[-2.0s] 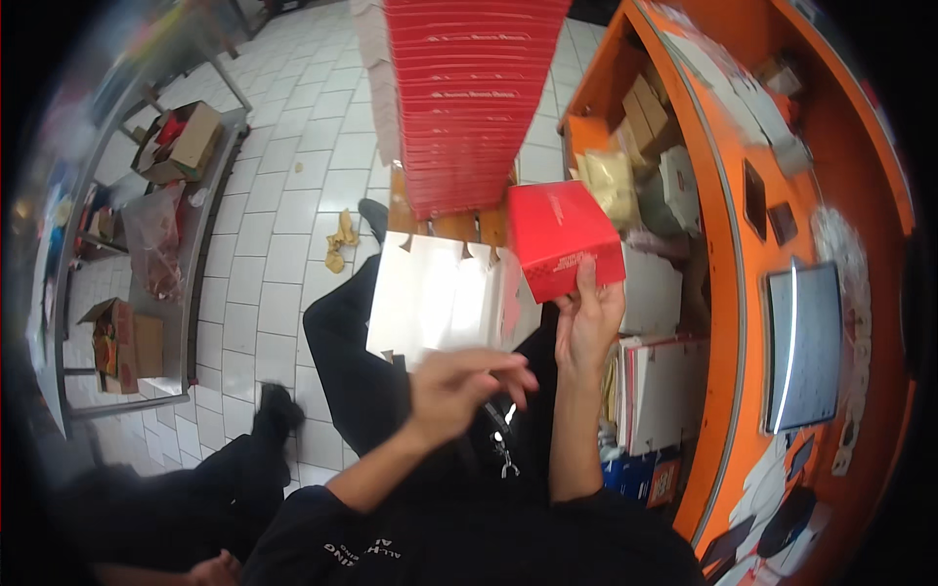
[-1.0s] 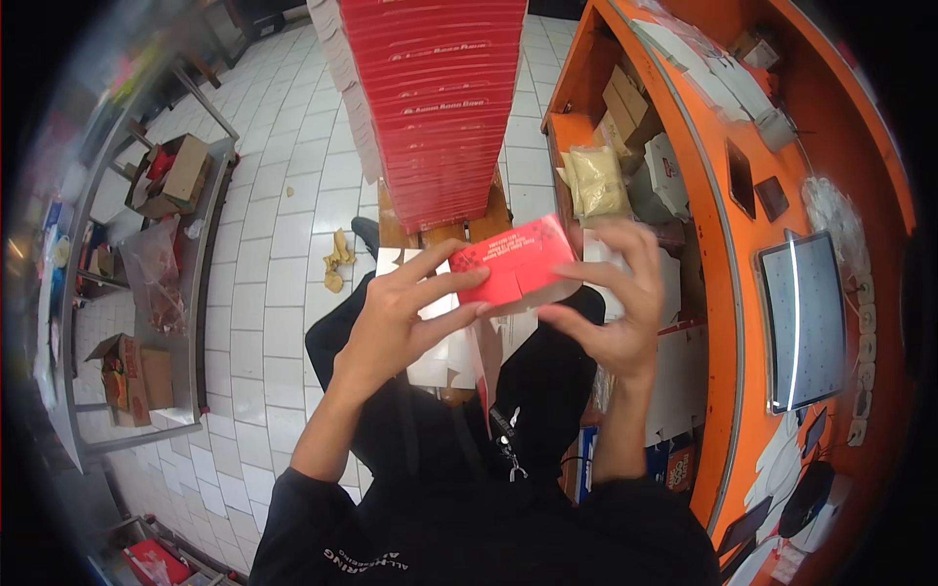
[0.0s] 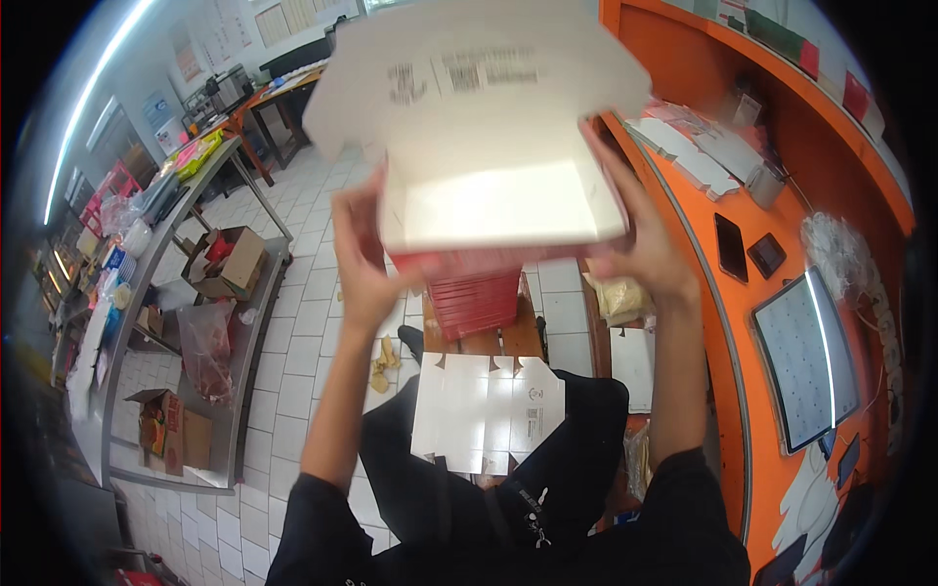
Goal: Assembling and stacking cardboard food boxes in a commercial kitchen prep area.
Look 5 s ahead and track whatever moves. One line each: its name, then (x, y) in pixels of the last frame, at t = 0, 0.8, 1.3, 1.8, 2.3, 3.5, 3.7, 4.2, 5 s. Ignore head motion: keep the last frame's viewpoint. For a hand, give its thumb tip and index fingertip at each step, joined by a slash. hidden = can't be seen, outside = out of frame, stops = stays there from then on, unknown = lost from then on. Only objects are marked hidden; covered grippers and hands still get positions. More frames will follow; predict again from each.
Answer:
red and white cardboard food box: (498, 198) (450, 61) (444, 66) (449, 71) (460, 72) (457, 113) (439, 131) (449, 124) (465, 113)
red and white cardboard food box: (484, 413) (484, 413) (484, 413) (484, 413) (484, 413) (484, 413) (484, 413) (484, 417) (512, 387)
left hand: (454, 259)/(388, 176) (390, 78)/(392, 80) (397, 103)/(369, 116) (392, 73)/(387, 75) (397, 75)/(393, 86) (398, 111)/(390, 108) (390, 104)/(386, 102) (390, 103)/(382, 94) (437, 387)/(432, 373)
right hand: (589, 237)/(590, 124) (493, 72)/(511, 77) (506, 84)/(527, 93) (503, 60)/(509, 67) (506, 70)/(504, 82) (526, 88)/(524, 100) (488, 213)/(499, 228) (469, 404)/(470, 350) (458, 420)/(464, 406)

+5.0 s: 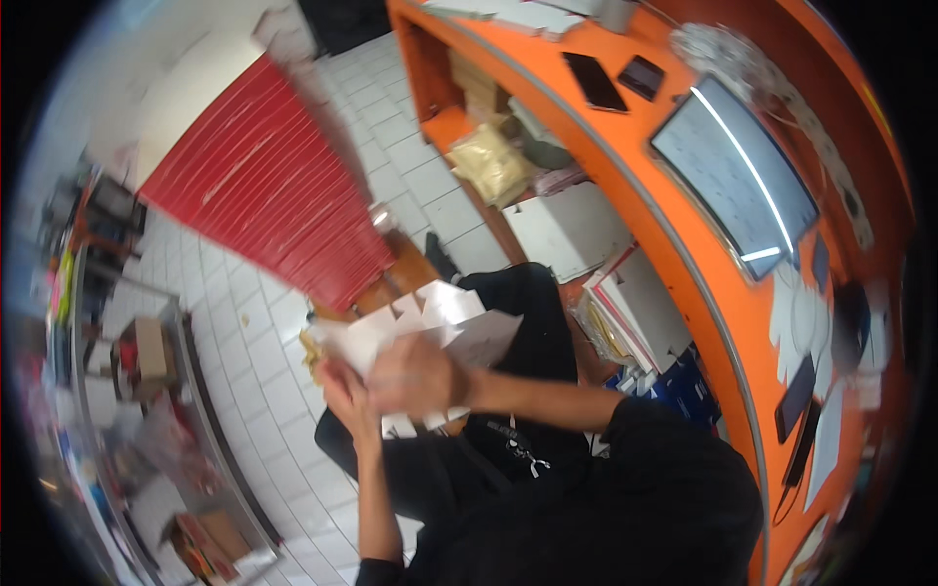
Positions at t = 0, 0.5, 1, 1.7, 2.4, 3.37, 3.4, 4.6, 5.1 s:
red and white cardboard food box: (410, 337) (487, 328) (458, 331) (459, 308) (458, 315) (468, 335) (466, 335) (455, 343) (429, 344)
left hand: (350, 369)/(340, 356) (453, 383)/(435, 350) (439, 386)/(423, 359) (420, 357)/(412, 337) (460, 369)/(444, 343) (456, 378)/(441, 348) (455, 376)/(434, 346) (386, 369)/(361, 351) (393, 367)/(373, 359)
right hand: (376, 400)/(372, 384) (485, 331)/(463, 326) (459, 335)/(436, 337) (457, 319)/(440, 332) (492, 293)/(465, 299) (478, 304)/(483, 280) (472, 312)/(474, 286) (490, 295)/(499, 272) (461, 321)/(455, 313)

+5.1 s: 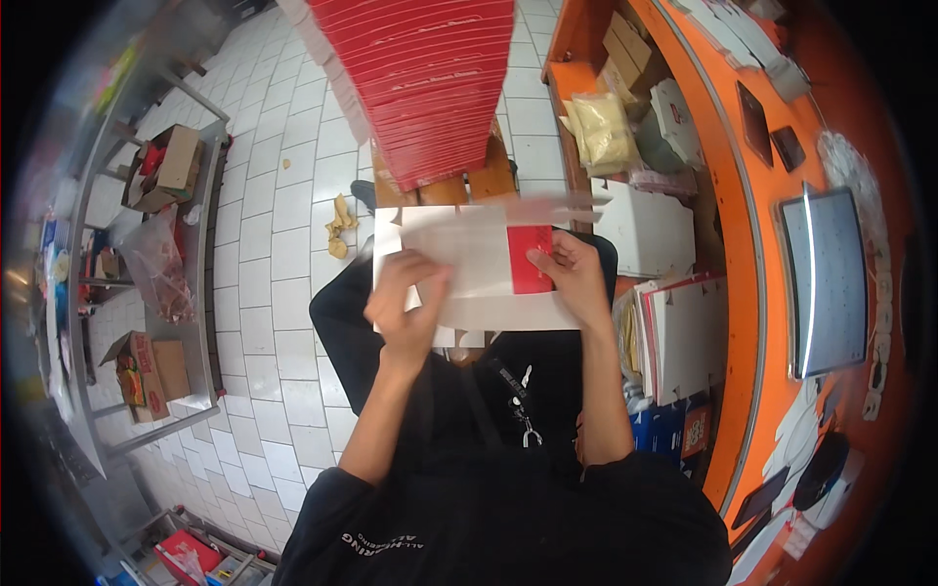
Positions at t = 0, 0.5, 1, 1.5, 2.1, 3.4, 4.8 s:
red and white cardboard food box: (491, 264) (444, 234) (473, 222) (536, 243) (550, 216) outside outside
left hand: (446, 269)/(427, 251) (462, 260)/(459, 245) (465, 261)/(465, 239) (499, 337)/(495, 281) (492, 250)/(497, 214) outside outside
right hand: (528, 256)/(525, 246) (544, 256)/(517, 277) (502, 248)/(499, 234) (562, 231)/(543, 209) (571, 210)/(525, 207) unknown

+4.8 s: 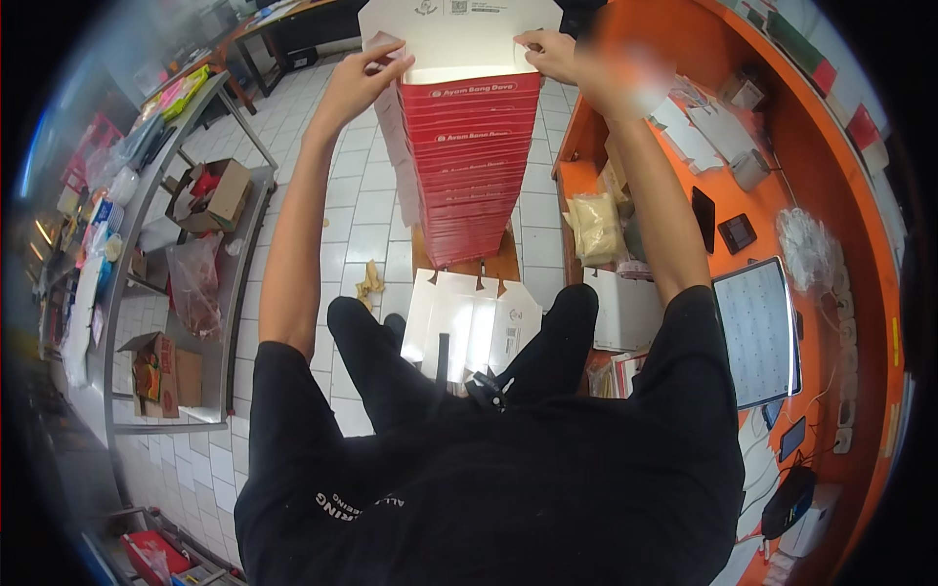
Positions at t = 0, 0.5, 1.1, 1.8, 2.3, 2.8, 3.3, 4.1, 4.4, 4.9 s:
red and white cardboard food box: (469, 325) (469, 325) (468, 330) (488, 255) (501, 320) (549, 312) (540, 320) (516, 309) (520, 300) (529, 303)
left hand: (409, 65)/(402, 47) (419, 41)/(406, 39) (378, 134)/(362, 115) (439, 289)/(441, 284) (494, 331)/(507, 300) (536, 340)/(533, 308) (522, 347)/(517, 326) (523, 358)/(538, 330) (513, 352)/(530, 328) (514, 320)/(495, 275)
right hand: (519, 52)/(517, 40) (456, 258)/(463, 250) (454, 312)/(451, 279) (465, 333)/(472, 312) (569, 323)/(532, 301) (569, 312)/(554, 303) (562, 309)/(544, 307) (579, 290)/(559, 283) (575, 296)/(571, 291) (554, 299)/(551, 287)

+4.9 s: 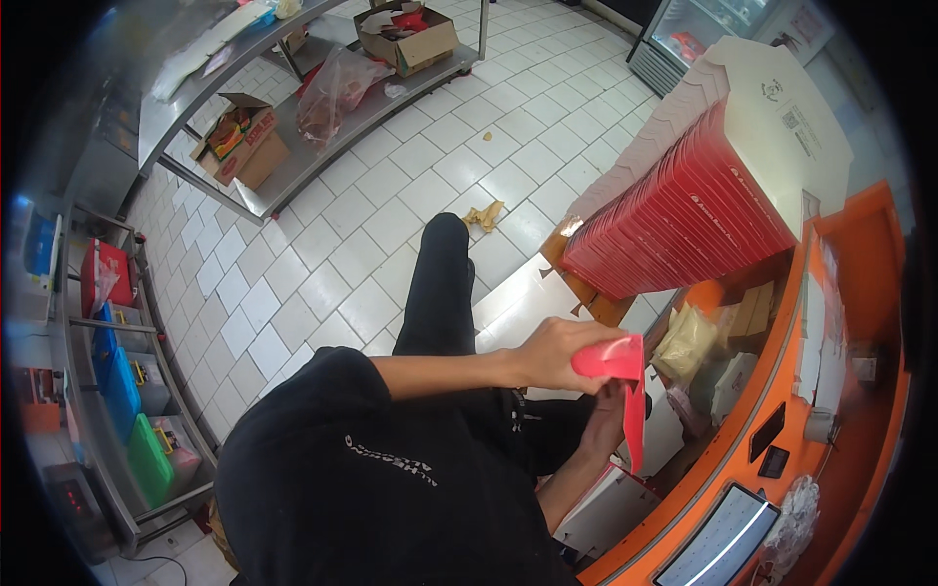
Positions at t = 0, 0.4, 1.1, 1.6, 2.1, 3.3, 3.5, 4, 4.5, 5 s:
red and white cardboard food box: (619, 374) (614, 338) (557, 304) (597, 324) (630, 372) (634, 349) (644, 345) (618, 382) (644, 384) (801, 178)
left hand: (602, 381)/(622, 333) (600, 338)/(603, 285) (581, 333)/(588, 334) (590, 359)/(581, 342) (526, 348)/(534, 348) (568, 347)/(583, 339) (577, 348)/(592, 338) (558, 313)/(574, 289) (544, 414)/(619, 318) (751, 147)/(751, 83)
right hand: (631, 385)/(635, 371) (639, 373)/(631, 347) (640, 380)/(601, 380) (614, 366)/(613, 362) (641, 380)/(642, 364) (653, 375)/(634, 359) (660, 387)/(676, 385) (653, 403)/(675, 385) (700, 410)/(701, 379) (800, 253)/(824, 215)

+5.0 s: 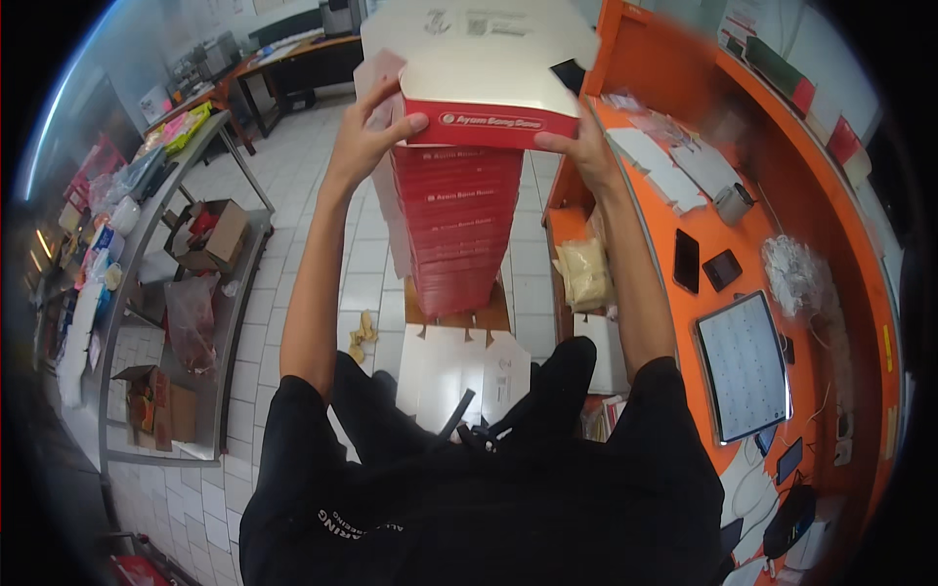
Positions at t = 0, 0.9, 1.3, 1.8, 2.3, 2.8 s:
red and white cardboard food box: (487, 100) (453, 108) (454, 112) (458, 107) (442, 114) hidden
red and white cardboard food box: (462, 378) (462, 378) (462, 378) (462, 378) (450, 377) (442, 374)
left hand: (424, 132)/(401, 81) (406, 134)/(389, 143) (402, 101)/(394, 94) (383, 111)/(381, 105) (359, 137)/(361, 120) (396, 378)/(391, 354)
right hand: (535, 146)/(540, 95) (505, 133)/(513, 127) (512, 101)/(501, 95) (436, 352)/(442, 337) (436, 363)/(450, 318) (446, 337)/(440, 321)

